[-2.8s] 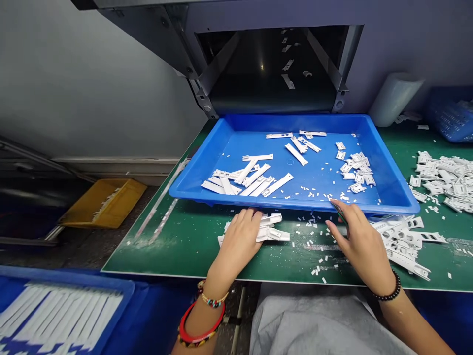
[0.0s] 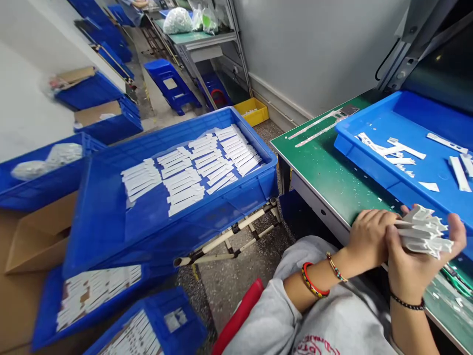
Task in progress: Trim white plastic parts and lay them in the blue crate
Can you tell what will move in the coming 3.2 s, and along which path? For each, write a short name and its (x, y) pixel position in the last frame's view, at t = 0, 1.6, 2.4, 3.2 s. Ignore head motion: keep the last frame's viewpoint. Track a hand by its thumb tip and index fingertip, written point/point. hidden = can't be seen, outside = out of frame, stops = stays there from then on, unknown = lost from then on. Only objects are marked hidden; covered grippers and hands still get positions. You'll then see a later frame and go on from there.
bunch of white plastic parts: (420, 233) (224, 240) (230, 240) (229, 238)
large blue crate: (177, 187) (190, 183) (192, 177) (189, 172)
pipe-frame cart: (233, 232) (242, 226) stops
left hand: (401, 233)/(402, 229) (225, 239)/(218, 237) (232, 242)/(227, 238) (235, 240)/(231, 236)
right hand: (387, 232)/(455, 219) (269, 205)/(272, 202) (273, 207)/(278, 203) (274, 206)/(278, 202)

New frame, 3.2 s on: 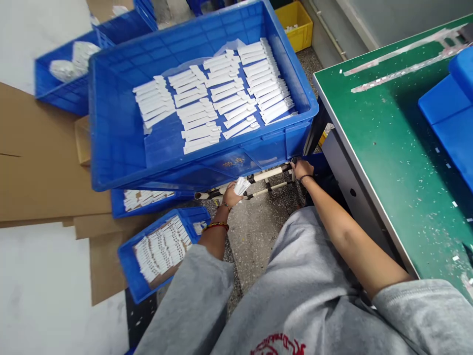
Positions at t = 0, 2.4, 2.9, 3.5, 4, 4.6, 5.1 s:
bunch of white plastic parts: (241, 186) (53, 146) (136, 147) (155, 154) stops
large blue crate: (203, 104) (228, 129) stops
pipe-frame cart: (255, 178) (251, 194) stops
left hand: (246, 189)/(243, 184) (169, 170)/(168, 144) (166, 153)/(165, 149) (148, 113)/(144, 110) (162, 98)/(157, 98) (157, 98)/(152, 97) (163, 109)/(159, 108)
right hand: (291, 167)/(297, 164) (264, 127)/(266, 132) (265, 130)/(271, 136) (263, 132)/(270, 139) (262, 132)/(269, 136) stops

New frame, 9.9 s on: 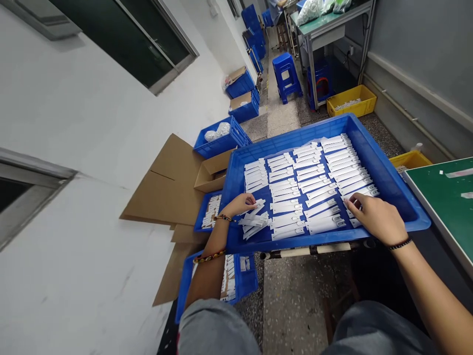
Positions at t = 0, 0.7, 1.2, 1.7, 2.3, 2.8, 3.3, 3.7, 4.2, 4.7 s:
left hand: (261, 207)/(254, 205) (259, 203)/(252, 206) (262, 196)/(263, 190) (266, 205)/(264, 202) (261, 196)/(259, 195) (261, 200)/(256, 201) (269, 216)/(263, 209) (268, 207)/(264, 201) (258, 210)/(259, 210) (261, 218)/(251, 216)

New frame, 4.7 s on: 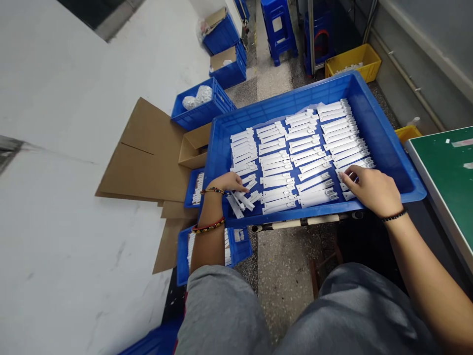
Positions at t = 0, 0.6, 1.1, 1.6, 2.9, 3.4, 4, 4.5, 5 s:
left hand: (248, 193)/(238, 191) (246, 186)/(243, 179) (243, 187)/(238, 179) (229, 192)/(237, 188) (239, 191)/(238, 197) (242, 192)/(242, 188) (241, 197)/(238, 197) (242, 196)/(236, 197) (241, 194)/(234, 194)

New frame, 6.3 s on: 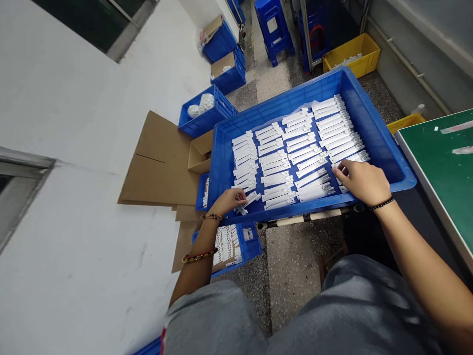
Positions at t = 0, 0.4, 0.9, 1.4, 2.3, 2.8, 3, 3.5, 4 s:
white plastic strip: hidden hidden hidden (245, 208) (249, 195) (258, 197) (282, 195) (430, 207) outside
left hand: (252, 201)/(243, 202) (256, 205)/(250, 205) (250, 204)/(249, 206) (241, 205)/(244, 204) (254, 208)/(251, 188) (267, 194)/(267, 193) (290, 203)/(287, 205) (452, 228)/(444, 224) outside
right hand: (335, 170)/(341, 175) (335, 170)/(342, 175) (335, 170)/(341, 175) (334, 170)/(341, 175) (334, 170)/(340, 175) (335, 165)/(336, 170) (334, 169)/(327, 175) (421, 218)/(388, 206) (379, 254)/(375, 254)

